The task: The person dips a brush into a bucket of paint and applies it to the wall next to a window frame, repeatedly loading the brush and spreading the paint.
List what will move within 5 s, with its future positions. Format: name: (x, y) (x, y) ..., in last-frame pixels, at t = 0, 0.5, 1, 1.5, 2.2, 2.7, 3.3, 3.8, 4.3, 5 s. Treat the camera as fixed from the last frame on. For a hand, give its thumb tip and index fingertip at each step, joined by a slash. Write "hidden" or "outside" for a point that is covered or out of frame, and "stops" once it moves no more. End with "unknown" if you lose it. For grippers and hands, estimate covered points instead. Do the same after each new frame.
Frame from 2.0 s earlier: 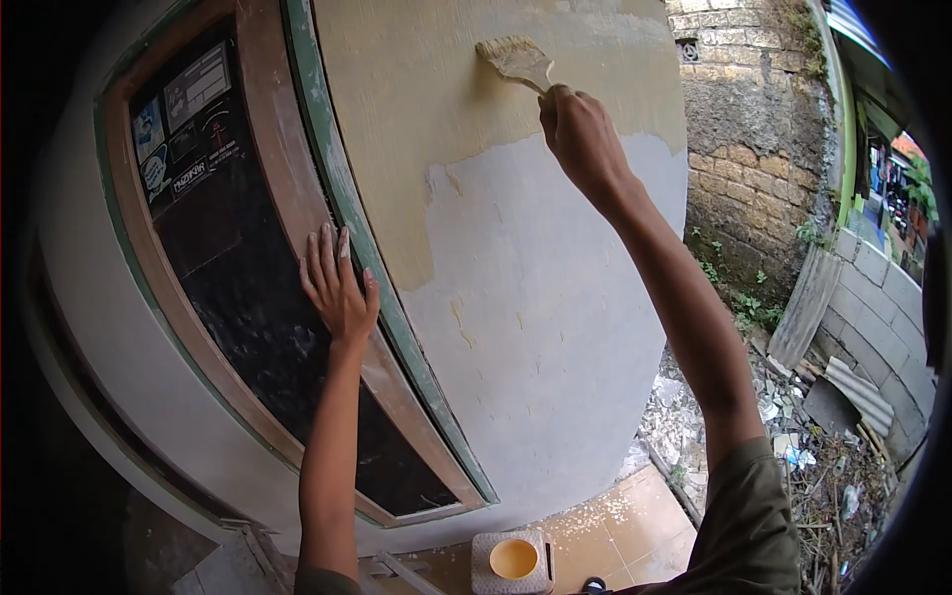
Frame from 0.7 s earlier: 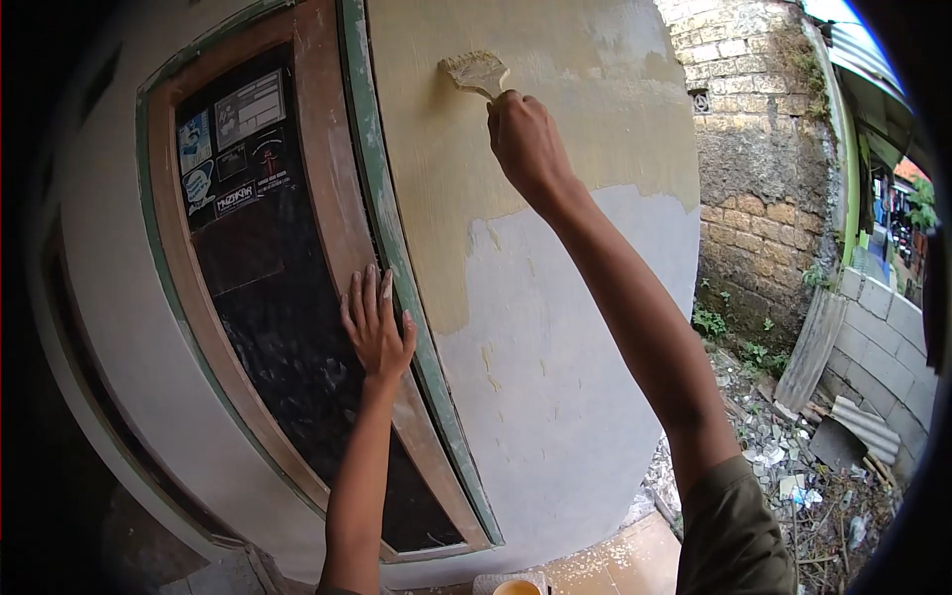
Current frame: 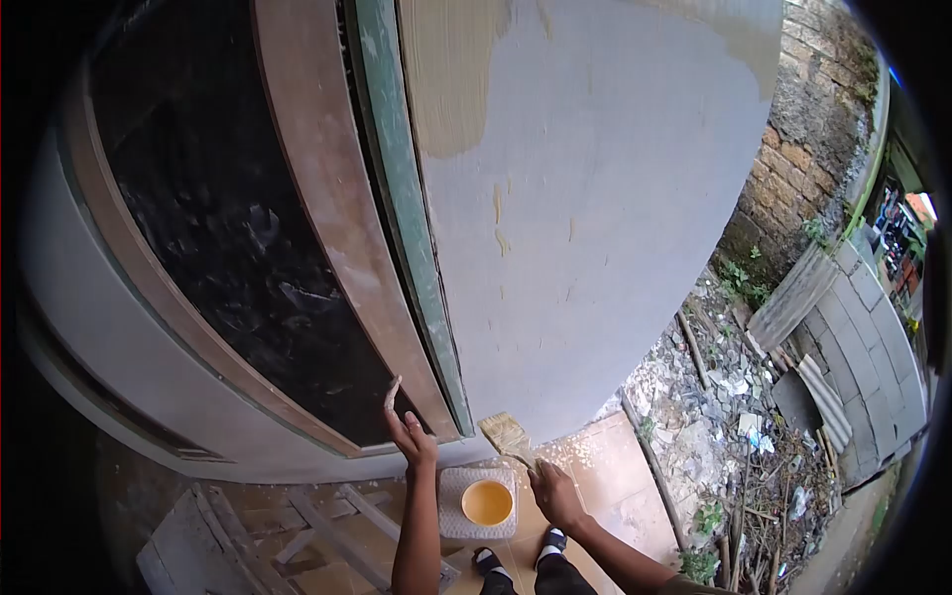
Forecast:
wide paintbrush: (512, 442) (496, 509) (490, 501) (485, 500) (485, 499) (507, 505) (755, 166) hidden hidden hidden
left hand: (408, 411)/(394, 382) (467, 525)/(452, 520) (471, 523)/(463, 519) (467, 524)/(465, 519) (474, 524)/(465, 521) (463, 511)/(455, 508) (402, 245)/(394, 234) (390, 62)/(351, 4) (396, 66)/(358, 13) (397, 68)/(359, 13)
right hand: (530, 475)/(537, 462) (504, 522)/(512, 521) (493, 507)/(494, 508) (499, 505)/(494, 512) (502, 507)/(495, 512) (523, 515)/(514, 525) (784, 220)/(753, 229) unknown

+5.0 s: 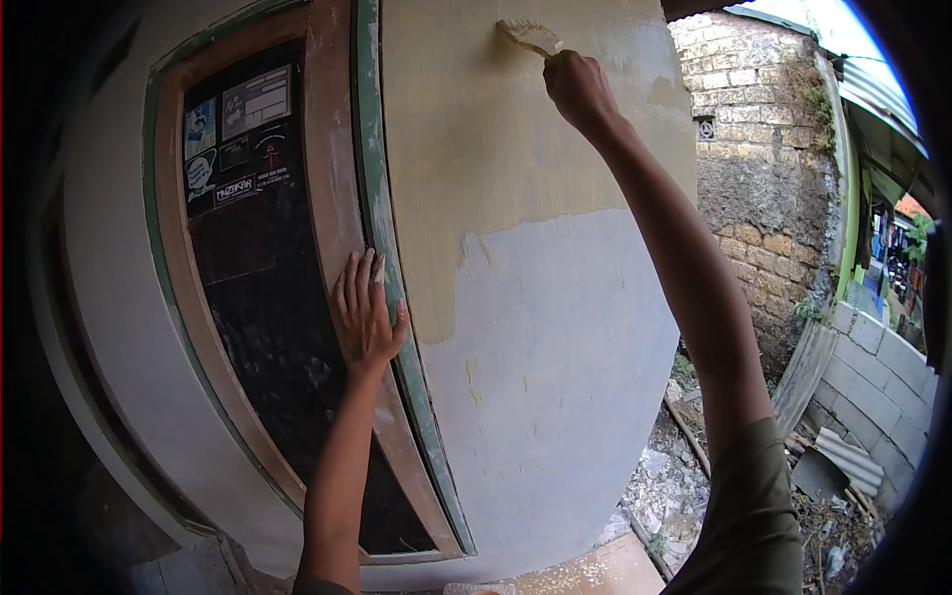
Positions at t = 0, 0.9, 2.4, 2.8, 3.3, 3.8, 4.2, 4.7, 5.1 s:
wide paintbrush: (537, 40) (532, 91) (576, 54) (579, 37) (583, 100) (569, 109) (550, 80) (533, 101) (487, 103)
right hand: (550, 68)/(555, 77) (553, 121)/(559, 134) (592, 80)/(599, 89) (593, 58)/(602, 67) (604, 128)/(606, 137) (590, 140)/(595, 151) (570, 115)/(578, 131) (553, 139)/(563, 150) (508, 145)/(516, 153)

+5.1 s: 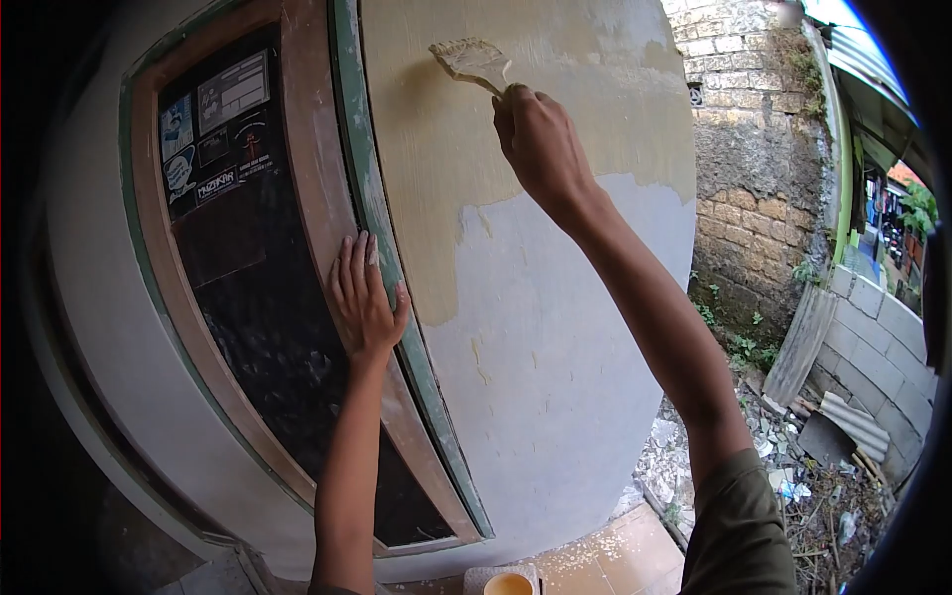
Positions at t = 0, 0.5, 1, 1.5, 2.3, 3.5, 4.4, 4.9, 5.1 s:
wide paintbrush: (479, 67) (467, 77) (480, 143) (464, 86) (407, 98) (486, 228) (417, 191) (471, 386) (511, 505)
left hand: (398, 281)/(371, 239) (399, 281)/(372, 240) (399, 282)/(371, 240) (397, 281)/(370, 238) (396, 280)/(372, 239) (396, 282)/(372, 240) (385, 290)/(367, 240) (368, 320)/(361, 269) (389, 456)/(387, 426)
right hand: (505, 109)/(514, 117) (484, 115)/(496, 122) (499, 197)/(511, 193) (479, 130)/(492, 134) (420, 141)/(434, 145) (502, 287)/(517, 275) (438, 254)/(450, 236) (489, 442)/(497, 426) (522, 541)/(528, 530)

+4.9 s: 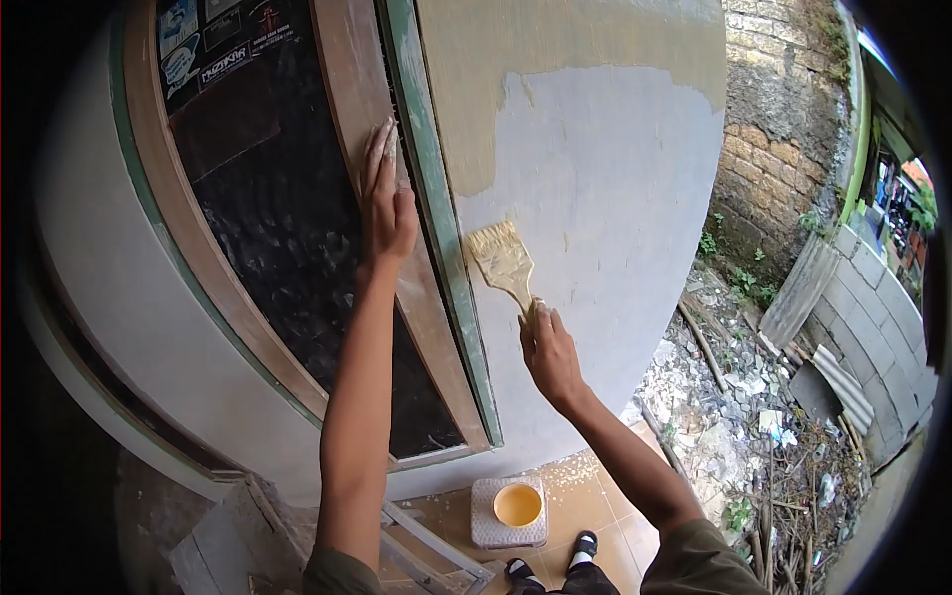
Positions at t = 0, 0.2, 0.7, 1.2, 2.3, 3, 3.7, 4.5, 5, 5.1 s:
wide paintbrush: (506, 263) (535, 404) (516, 502) (522, 504) (521, 502) (523, 502) (601, 395) outside (615, 14) (619, 45)
left hand: (401, 181)/(394, 128) (415, 345)/(411, 312) (497, 524)/(483, 517) (508, 531)/(495, 524) (499, 520)/(482, 511) (498, 520)/(486, 511) (478, 399)/(474, 395) (450, 188)/(425, 154) stops
right hand: (524, 325)/(533, 307) (546, 443)/(551, 432) (527, 514)/(533, 511) (524, 511)/(526, 512) (534, 504)/(529, 514) (538, 507)/(532, 518) (624, 415)/(613, 429) (652, 26)/(662, 43) (624, 61)/(636, 70) (627, 95)/(640, 102)

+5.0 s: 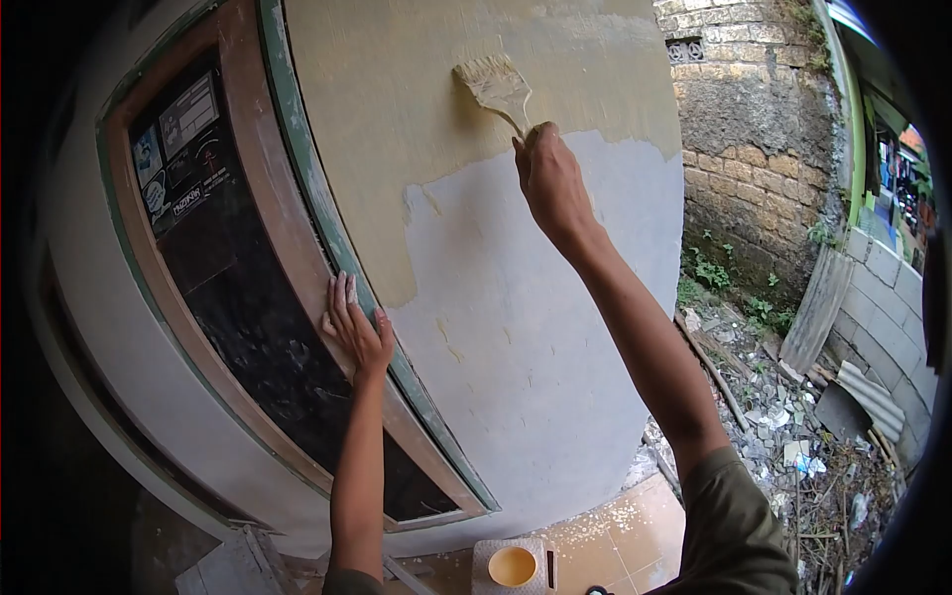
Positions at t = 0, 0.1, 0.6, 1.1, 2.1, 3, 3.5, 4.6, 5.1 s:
wide paintbrush: (501, 91) (513, 126) (485, 55) (518, 75) (526, 63) (519, 148) (460, 86) (444, 180) (369, 141)
right hand: (519, 144)/(538, 149) (530, 183)/(547, 186) (502, 94)/(524, 105) (536, 125)/(552, 131) (546, 103)/(562, 117) (544, 201)/(558, 203) (487, 135)/(507, 146) (469, 235)/(481, 233) (389, 194)/(406, 196)

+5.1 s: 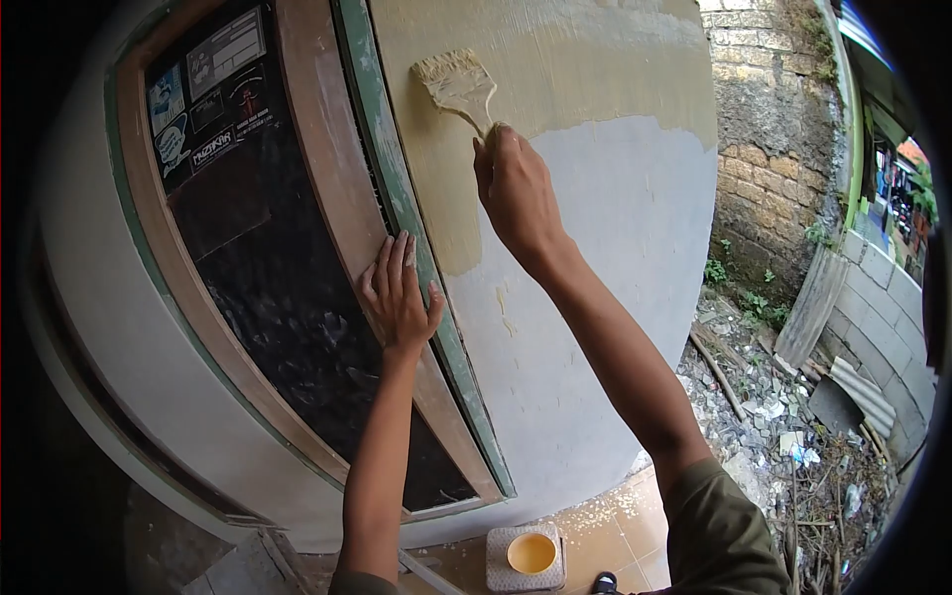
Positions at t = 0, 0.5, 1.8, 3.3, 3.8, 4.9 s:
wide paintbrush: (464, 89) (447, 99) (563, 72) (529, 134) (523, 136) (604, 117)
right hand: (481, 146)/(497, 151) (469, 160)/(487, 157) (581, 119)/(596, 133) (549, 190)/(561, 193) (547, 195)/(561, 194) (628, 167)/(635, 173)

